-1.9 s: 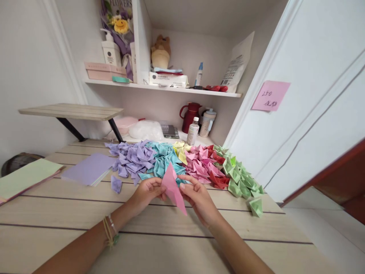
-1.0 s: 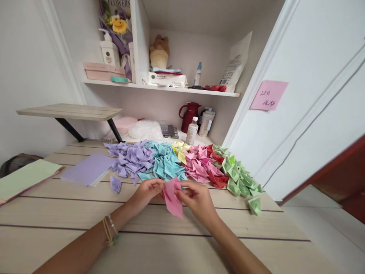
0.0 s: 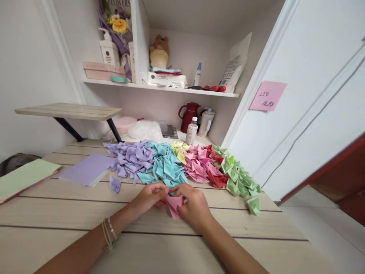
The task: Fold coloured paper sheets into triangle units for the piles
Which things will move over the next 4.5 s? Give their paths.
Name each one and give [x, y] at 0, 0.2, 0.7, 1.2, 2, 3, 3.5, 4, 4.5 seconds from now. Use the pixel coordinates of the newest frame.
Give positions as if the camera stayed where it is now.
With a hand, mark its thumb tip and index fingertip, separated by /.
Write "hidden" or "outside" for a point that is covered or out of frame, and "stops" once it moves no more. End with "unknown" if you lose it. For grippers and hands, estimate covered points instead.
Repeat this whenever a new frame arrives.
pink origami paper: [174, 205] [172, 206] [162, 200] [172, 185] [169, 186] [171, 185] [170, 185] [168, 187] [167, 188]
left hand: [170, 191]/[171, 193] [169, 191]/[171, 197] [162, 184]/[160, 185] [164, 183]/[163, 183] [165, 190]/[166, 180] [163, 188]/[164, 179] [165, 185]/[168, 186] [166, 189]/[168, 180] [167, 189]/[170, 185]
right hand: [179, 201]/[172, 201] [180, 201]/[168, 193] [174, 201]/[171, 196] [180, 184]/[180, 183] [179, 189]/[175, 181] [178, 191]/[175, 175] [177, 186]/[175, 187] [171, 196]/[171, 181] [172, 195]/[170, 185]

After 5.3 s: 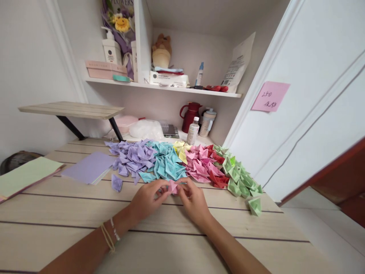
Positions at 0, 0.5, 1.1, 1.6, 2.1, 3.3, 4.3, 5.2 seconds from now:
pink origami paper: [173, 187] [170, 189] [166, 181] [168, 184] [170, 186] [170, 188] [167, 185] hidden
left hand: [169, 194]/[172, 188] [169, 187]/[171, 188] [160, 175]/[160, 177] [163, 180]/[160, 170] [165, 182]/[165, 179] [166, 190]/[172, 189] [166, 188]/[171, 185] [168, 187]/[174, 182]
right hand: [179, 188]/[176, 186] [177, 192]/[176, 189] [179, 183]/[179, 188] [177, 189]/[175, 187] [177, 191]/[173, 186] [178, 192]/[171, 193] [180, 189]/[173, 188] [176, 170]/[172, 161]

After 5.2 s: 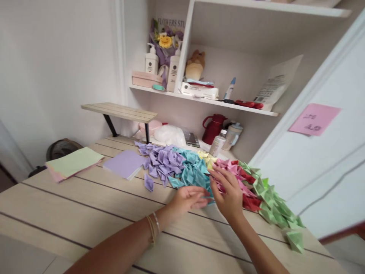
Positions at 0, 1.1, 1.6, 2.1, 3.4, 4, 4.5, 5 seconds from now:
pale green paper sheet: [75, 161] [81, 168] [203, 156] [195, 196] [196, 171] [188, 175] [196, 174] [194, 180]
left hand: [204, 195]/[207, 191] [216, 223]/[212, 198] [197, 191]/[197, 176] [198, 183]/[198, 186] [193, 180]/[185, 176] [198, 192]/[195, 190] [199, 186]/[199, 188] [196, 189]/[195, 180]
right hand: [213, 179]/[209, 170] [89, 159]/[92, 157] [236, 160]/[233, 160] [227, 181]/[221, 183] [223, 184]/[227, 173] [212, 193]/[213, 193] [210, 190]/[208, 189] [210, 196]/[208, 189]

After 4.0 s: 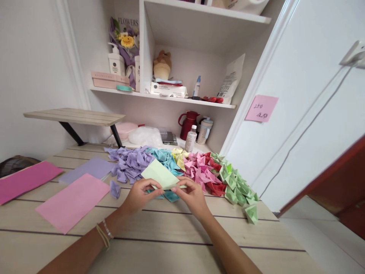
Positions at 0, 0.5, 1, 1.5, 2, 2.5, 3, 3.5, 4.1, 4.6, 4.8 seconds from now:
pale green paper sheet: [160, 176] [168, 173] [167, 180] [165, 181] [167, 188] [170, 195] [169, 206] [163, 201] [169, 191] [168, 189] [166, 189]
left hand: [162, 192]/[160, 190] [161, 185]/[163, 187] [160, 189]/[161, 180] [163, 189]/[162, 178] [161, 190]/[161, 192] [163, 190]/[164, 191] [165, 191]/[166, 195] [163, 187]/[161, 185] [164, 193]/[164, 187] [163, 189]/[159, 180] [159, 183]/[155, 184]
right hand: [173, 190]/[176, 190] [173, 188]/[173, 187] [173, 193]/[171, 187] [173, 187]/[173, 184] [172, 190]/[174, 196] [174, 198]/[166, 186] [171, 200]/[165, 196] [171, 199]/[169, 194] [177, 184]/[179, 183] [179, 185]/[178, 182] [174, 189]/[174, 184]

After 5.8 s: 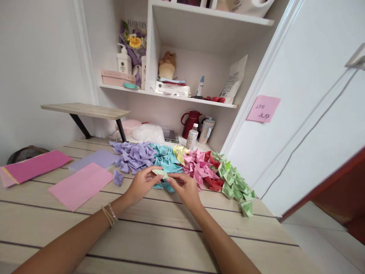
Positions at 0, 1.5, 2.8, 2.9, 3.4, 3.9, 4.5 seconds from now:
pale green paper sheet: [162, 174] [167, 178] [164, 179] [164, 177] [168, 178] [165, 182] [162, 183]
left hand: [162, 177]/[163, 170] [162, 178]/[161, 176] [163, 178]/[167, 175] [162, 178]/[166, 174] [165, 183]/[165, 179] [164, 179]/[164, 175] [161, 172]/[160, 176]
right hand: [170, 180]/[168, 177] [173, 178]/[172, 175] [169, 181]/[164, 177] [167, 183]/[165, 177] [174, 178]/[169, 176] [169, 180]/[168, 174] [167, 183]/[164, 184]

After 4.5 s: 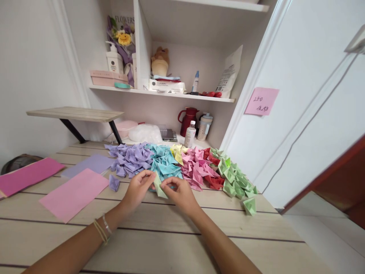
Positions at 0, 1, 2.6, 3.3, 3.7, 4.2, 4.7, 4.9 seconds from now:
pale green paper sheet: [159, 186] [204, 162] hidden hidden hidden hidden hidden hidden
pink paper sheet: [75, 193] [75, 193] [163, 174] [158, 169] [166, 162] [158, 171] [160, 167] [162, 168]
left hand: [157, 175]/[156, 179] [163, 185]/[160, 180] unknown
right hand: [164, 186]/[161, 187] [213, 173]/[212, 171] [179, 164]/[181, 160] [173, 184]/[172, 171] [176, 173]/[179, 172] [169, 186]/[169, 172] [169, 179]/[171, 170] [169, 180]/[168, 178]

